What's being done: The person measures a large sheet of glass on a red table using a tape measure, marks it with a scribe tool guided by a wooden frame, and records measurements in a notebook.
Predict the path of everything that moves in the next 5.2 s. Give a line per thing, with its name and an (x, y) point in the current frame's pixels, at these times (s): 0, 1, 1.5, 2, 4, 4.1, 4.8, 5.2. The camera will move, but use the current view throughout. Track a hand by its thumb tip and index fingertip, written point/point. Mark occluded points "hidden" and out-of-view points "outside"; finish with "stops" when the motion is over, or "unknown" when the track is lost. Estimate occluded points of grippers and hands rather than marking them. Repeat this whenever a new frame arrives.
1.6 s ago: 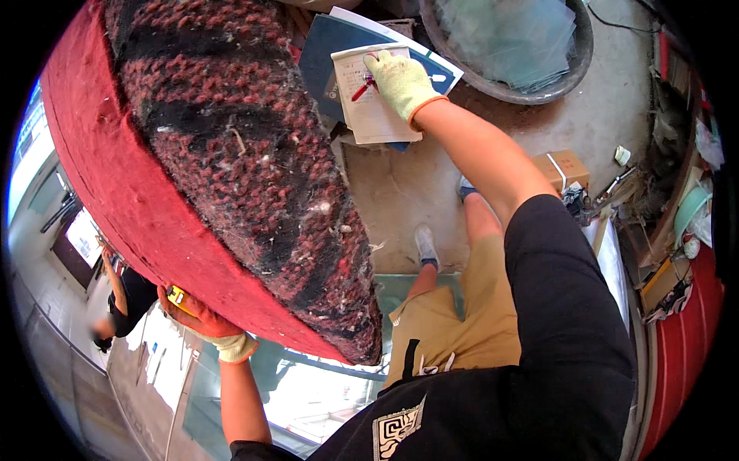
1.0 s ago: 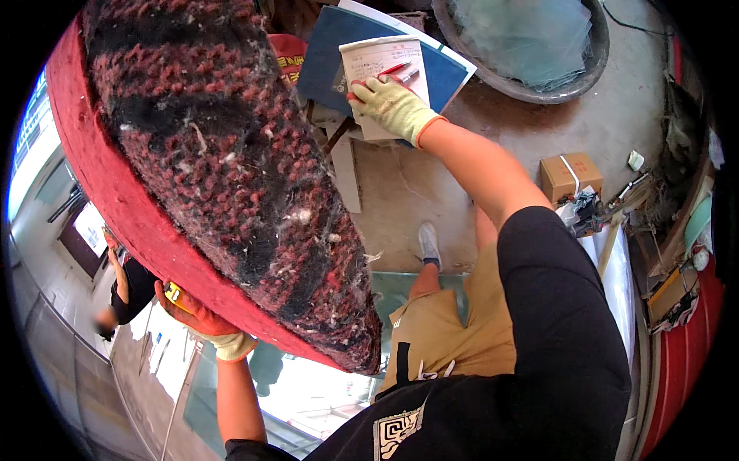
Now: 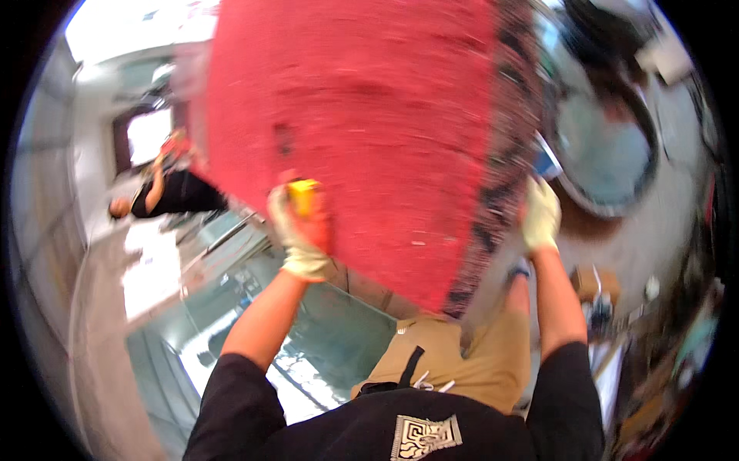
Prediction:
yellow tape measure: (303, 195) (325, 311) (310, 306) (298, 302) (221, 109) (220, 98) (228, 29) (237, 18)
left hand: (280, 192)/(290, 180) (325, 330)/(307, 287) (336, 324)/(347, 309) (255, 295)/(257, 295) (194, 110)/(200, 106) (200, 106)/(205, 103) (204, 113)/(200, 108) (205, 115)/(202, 109)
right hand: (528, 195)/(531, 178) (321, 291)/(317, 284) (290, 333)/(312, 308) (301, 294)/(325, 288) (217, 96)/(226, 100) (216, 87)/(225, 91) (217, 34)/(228, 29) (225, 20)/(238, 11)

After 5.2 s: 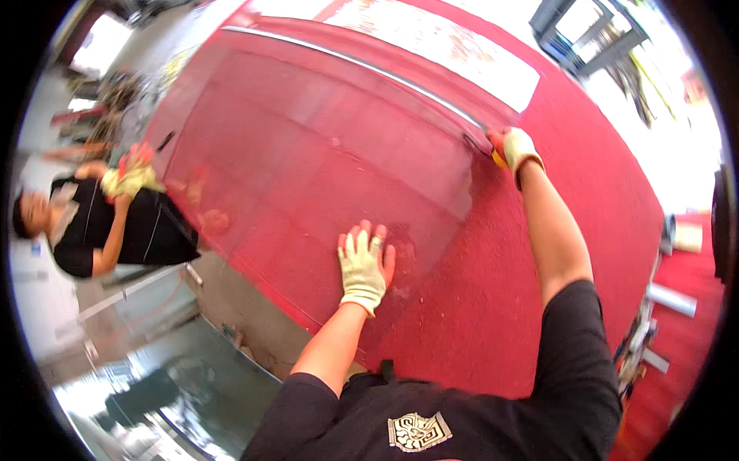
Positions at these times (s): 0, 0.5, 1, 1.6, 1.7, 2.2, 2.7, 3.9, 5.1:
yellow tape measure: (499, 154) (528, 183) (531, 182) (531, 195) (521, 216) (443, 362) (373, 392) (299, 353) outside
left hand: (390, 250)/(381, 230) (388, 250)/(383, 229) (387, 250)/(383, 228) (388, 250)/(382, 229) (388, 250)/(382, 229) (393, 247)/(386, 226) (339, 343)/(334, 330) (297, 410)/(300, 405) (363, 407)/(366, 399)
right hand: (489, 134)/(500, 142) (521, 161)/(533, 169) (521, 159)/(532, 169) (515, 166)/(502, 177) (507, 184)/(496, 195) (449, 322)/(436, 327) (380, 348)/(370, 352) (318, 315)/(304, 321) (482, 457)/(476, 450)

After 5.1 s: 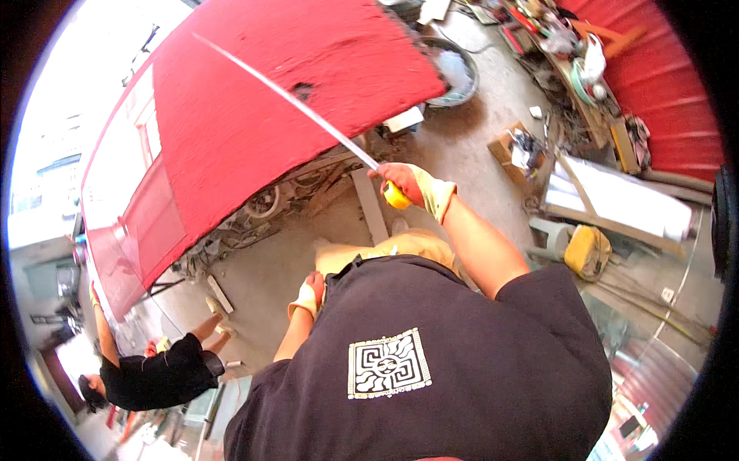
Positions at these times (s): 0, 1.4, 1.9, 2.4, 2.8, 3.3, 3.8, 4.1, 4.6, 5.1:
yellow tape measure: (396, 195) (515, 165) (480, 148) (427, 116) (413, 115) (416, 109) stops
left hand: (321, 278)/(321, 272) (385, 25)/(368, 20) (390, 26)/(374, 21) stops
right hand: (383, 173)/(371, 178) (505, 169)/(503, 174) (475, 151)/(476, 159) (425, 122)/(426, 123) (412, 121)/(412, 119) (434, 130)/(434, 134) (469, 175)/(470, 184) (474, 167)/(481, 181) (470, 168)/(470, 180) (472, 157)/(472, 170)

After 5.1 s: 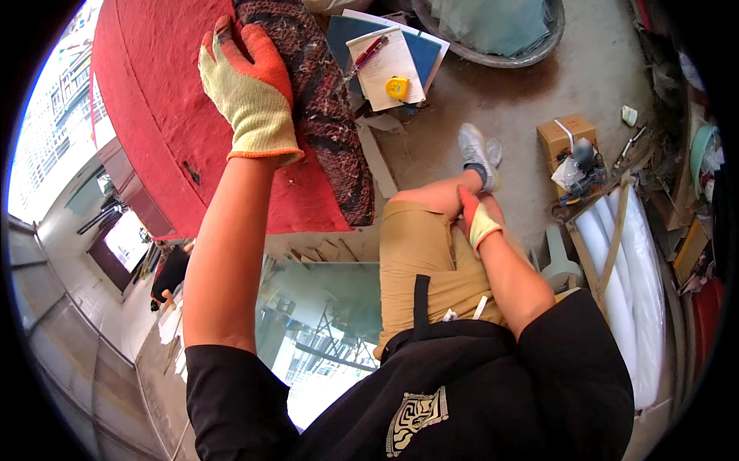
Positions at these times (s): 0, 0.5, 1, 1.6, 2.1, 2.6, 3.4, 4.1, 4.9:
left hand: (256, 27)/(229, 19) (253, 29)/(227, 22) (253, 30)/(224, 22) (255, 24)/(226, 17) (259, 18)/(229, 11) (263, 20)/(226, 16) (255, 114)/(250, 92) (408, 329)/(408, 326) unknown
right hand: (462, 185)/(465, 187) (451, 184)/(456, 187) (438, 202)/(438, 203) (457, 174)/(449, 174) (318, 264)/(320, 249) (283, 203)/(272, 159) (329, 119)/(324, 93) (283, 116)/(289, 87) (229, 212)/(220, 195)

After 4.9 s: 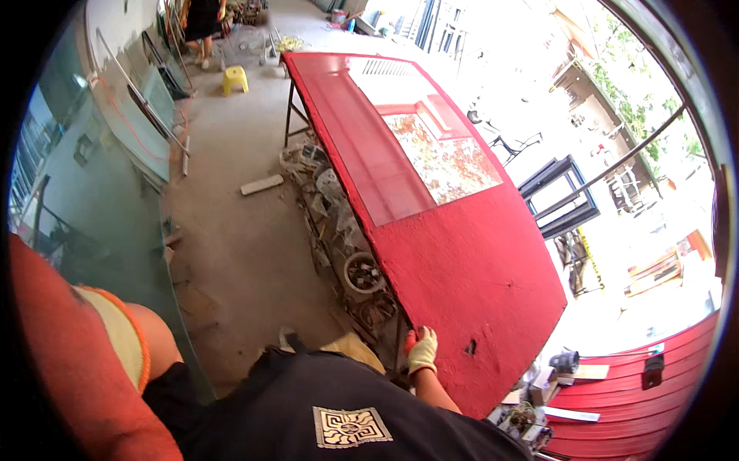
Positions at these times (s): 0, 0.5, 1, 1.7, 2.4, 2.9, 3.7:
right hand: (415, 334)/(426, 328) (411, 294)/(420, 291) (408, 257)/(406, 260) (386, 238)/(394, 253) (401, 230)/(395, 250) (398, 261)/(390, 284) (370, 254)/(356, 276)

